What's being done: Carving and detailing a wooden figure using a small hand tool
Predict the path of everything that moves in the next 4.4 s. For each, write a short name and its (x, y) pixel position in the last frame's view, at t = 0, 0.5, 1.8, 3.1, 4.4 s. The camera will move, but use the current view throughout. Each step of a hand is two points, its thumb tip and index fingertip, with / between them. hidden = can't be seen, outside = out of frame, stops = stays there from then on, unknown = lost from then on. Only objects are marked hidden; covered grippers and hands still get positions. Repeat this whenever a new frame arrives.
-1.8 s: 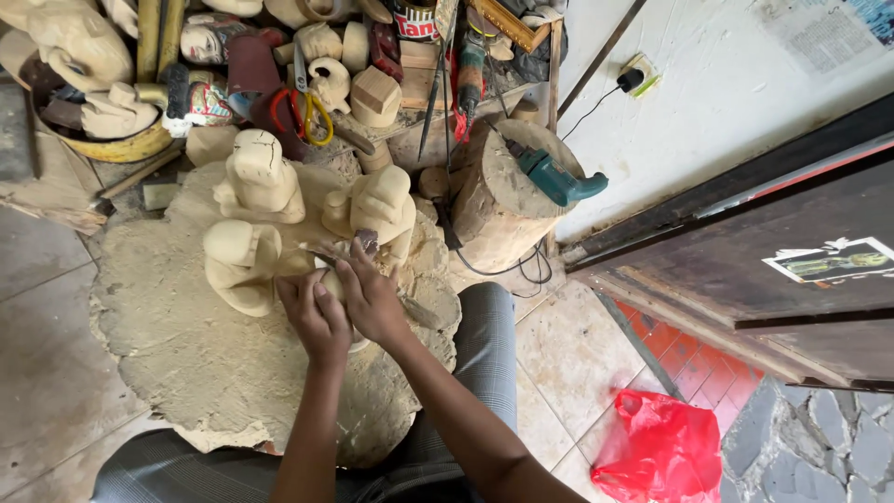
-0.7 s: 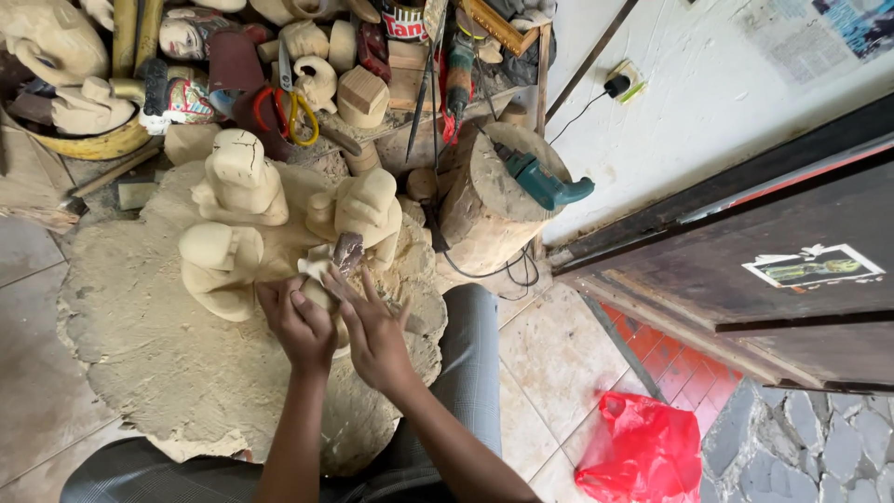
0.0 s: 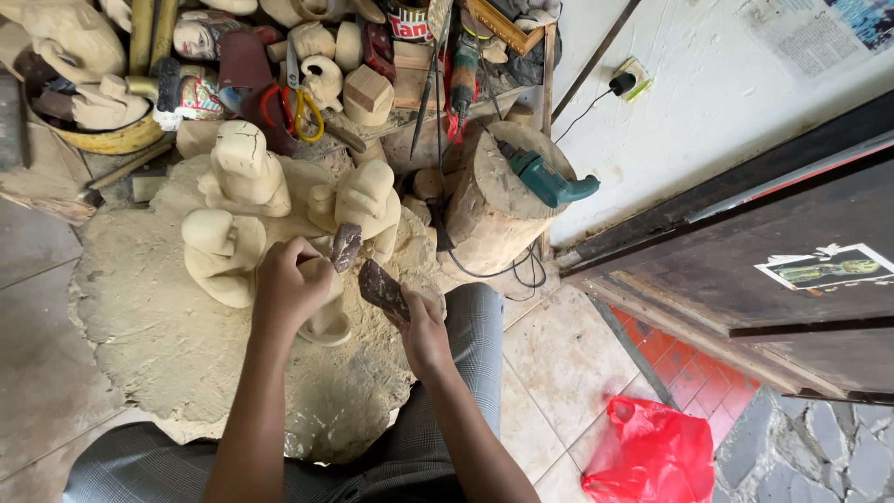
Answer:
folded brown sandpaper piece: (345, 246) (345, 249) (361, 253) (352, 294) (323, 252)
left hand: (327, 267)/(315, 264) (331, 272)/(323, 276) (286, 277)/(312, 267) (324, 255)/(330, 252) (295, 268)/(303, 265)
right hand: (404, 286)/(392, 293) (408, 297)/(391, 294) (359, 266)/(361, 249) (337, 288)/(338, 270) (314, 266)/(302, 247)

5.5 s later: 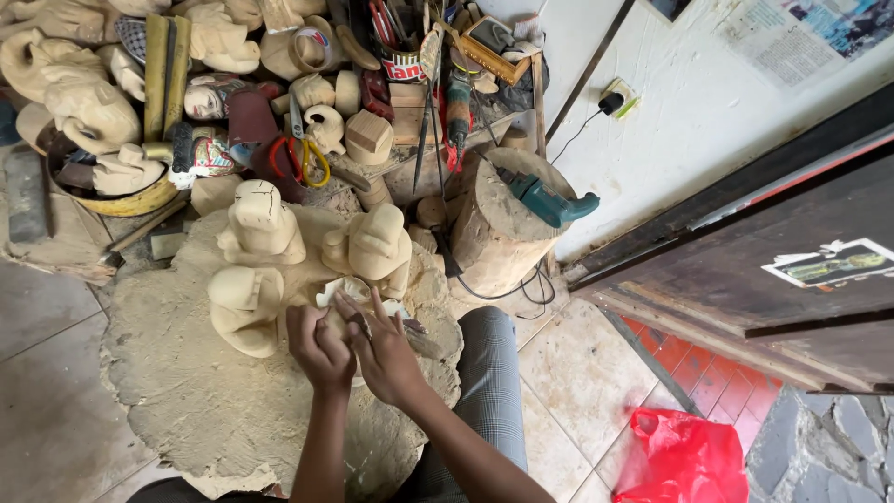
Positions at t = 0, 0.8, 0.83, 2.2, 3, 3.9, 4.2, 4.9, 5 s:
folded brown sandpaper piece: (356, 316) (357, 320) (357, 313) (343, 298) (347, 297) (352, 299) (347, 295) (365, 322) (352, 300)
right hand: (353, 324)/(334, 298) (354, 320)/(334, 295) (348, 313)/(328, 291) (333, 297)/(314, 284) (336, 295)/(321, 281) (344, 301)/(327, 273) (339, 295)/(320, 279) (358, 322)/(344, 295) (345, 300)/(328, 284)

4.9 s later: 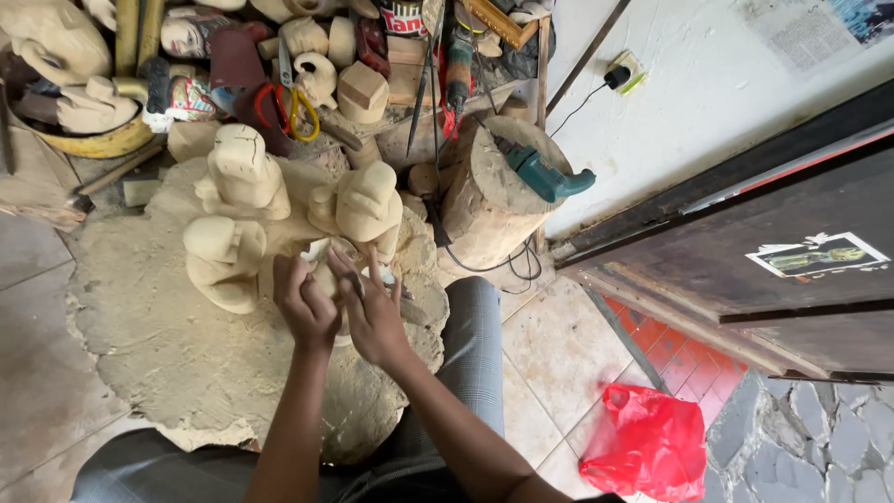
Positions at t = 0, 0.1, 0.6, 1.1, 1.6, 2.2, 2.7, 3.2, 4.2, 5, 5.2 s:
small pale wooden figure: (330, 291) (330, 295) (333, 292) (328, 300) (328, 303) (330, 302) (317, 305) (325, 295) stops
folded brown sandpaper piece: (351, 279) (338, 256) (336, 246) (423, 289) (411, 281) (382, 277) (346, 264) (340, 270) (340, 267) (339, 262) (357, 283)
left hand: (306, 274)/(320, 275) (307, 275)/(319, 276) (307, 273)/(319, 276) (308, 265)/(313, 267) (339, 282)/(333, 264) (296, 262)/(316, 267) (311, 272)/(322, 264) (306, 276)/(317, 268) (298, 278)/(315, 269) stops
right hand: (344, 279)/(330, 251) (330, 255)/(313, 238) (326, 245)/(308, 228) (414, 283)/(395, 264) (391, 276)/(390, 276) (376, 278)/(376, 276) (351, 261)/(341, 266) (335, 270)/(339, 298) (328, 263)/(319, 277) (326, 255)/(324, 286) (342, 279)/(333, 302)

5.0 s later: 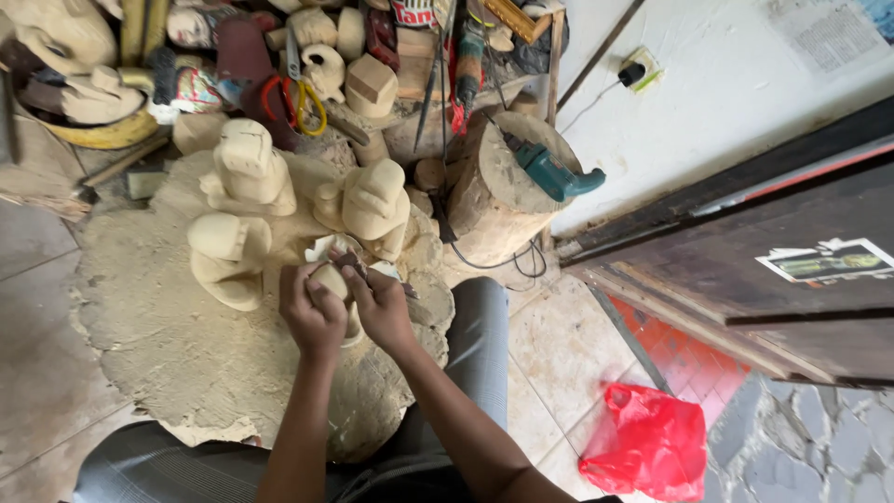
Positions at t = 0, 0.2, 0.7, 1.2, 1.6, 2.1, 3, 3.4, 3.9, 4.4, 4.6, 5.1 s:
folded brown sandpaper piece: (349, 264) (368, 286) (355, 268) (347, 255) (349, 257) (342, 249) (349, 257) (349, 257) (359, 277) (357, 268) (346, 250) (360, 273)
right hand: (336, 257)/(334, 288) (353, 282)/(342, 304) (347, 270)/(344, 295) (337, 261)/(348, 288) (345, 264)/(353, 295) (336, 256)/(342, 285) (338, 261)/(344, 296) (341, 263)/(346, 294) (353, 284)/(354, 322) (352, 277)/(348, 305) (323, 247)/(330, 279) (357, 278)/(358, 313)

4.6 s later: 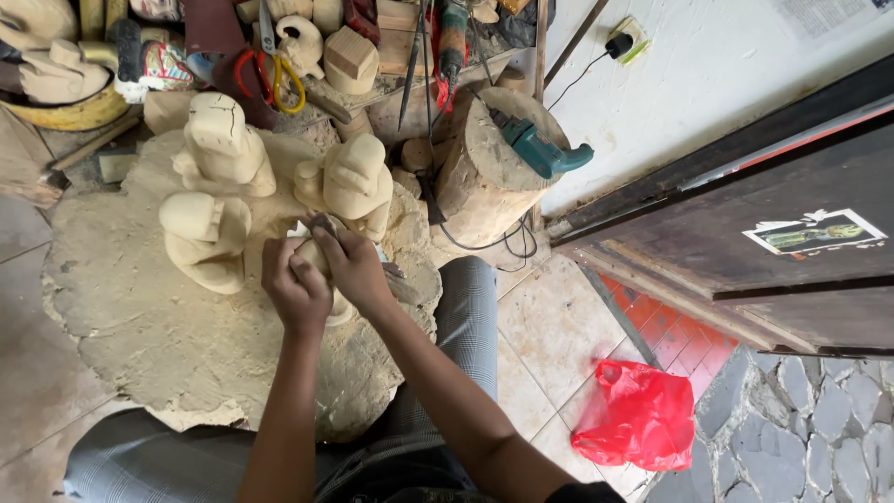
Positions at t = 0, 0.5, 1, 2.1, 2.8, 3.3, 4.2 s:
small pale wooden figure: (317, 265) (317, 263) (318, 261) (309, 286) (316, 288) (314, 302) (312, 305)
folded brown sandpaper piece: (323, 226) (338, 249) (338, 243) (380, 250) (370, 277) (361, 267) (365, 255)
left hand: (289, 254)/(310, 248) (292, 252)/(311, 245) (293, 251)/(313, 245) (322, 263)/(317, 249) (337, 258)/(331, 251) (339, 253)/(332, 254) (337, 247)/(342, 255)
right hand: (299, 223)/(308, 256) (336, 255)/(338, 291) (333, 251)/(333, 282) (367, 232)/(361, 241) (363, 267)/(358, 254) (350, 268)/(352, 255) (359, 259)/(354, 254)

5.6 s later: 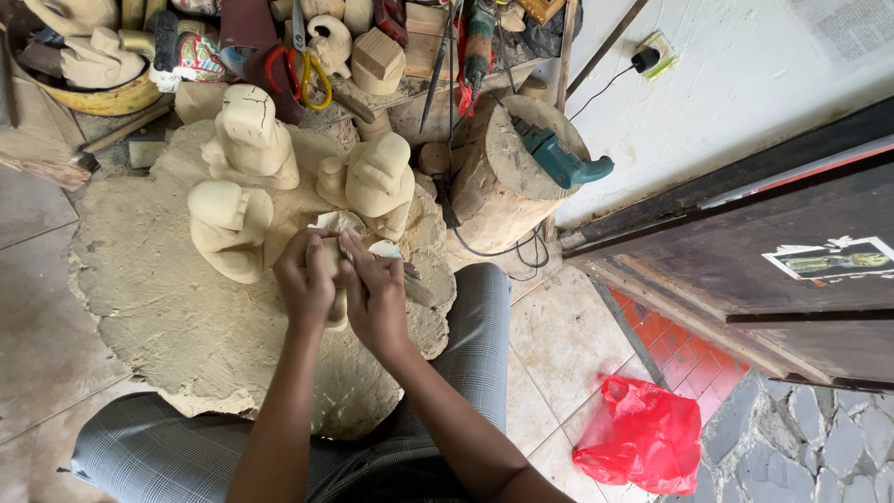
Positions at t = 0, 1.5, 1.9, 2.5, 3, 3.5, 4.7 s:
small pale wooden figure: (331, 272) (333, 253) (333, 256) stops
folded brown sandpaper piece: (345, 250) (350, 236) (352, 242) (343, 228) (334, 214) (335, 213) (356, 240)
right hand: (348, 264)/(344, 238) (344, 242)/(336, 229) (352, 256)/(339, 234) (344, 234)/(332, 222) (336, 218)/(323, 210) (329, 210)/(318, 199) (341, 224)/(337, 201)

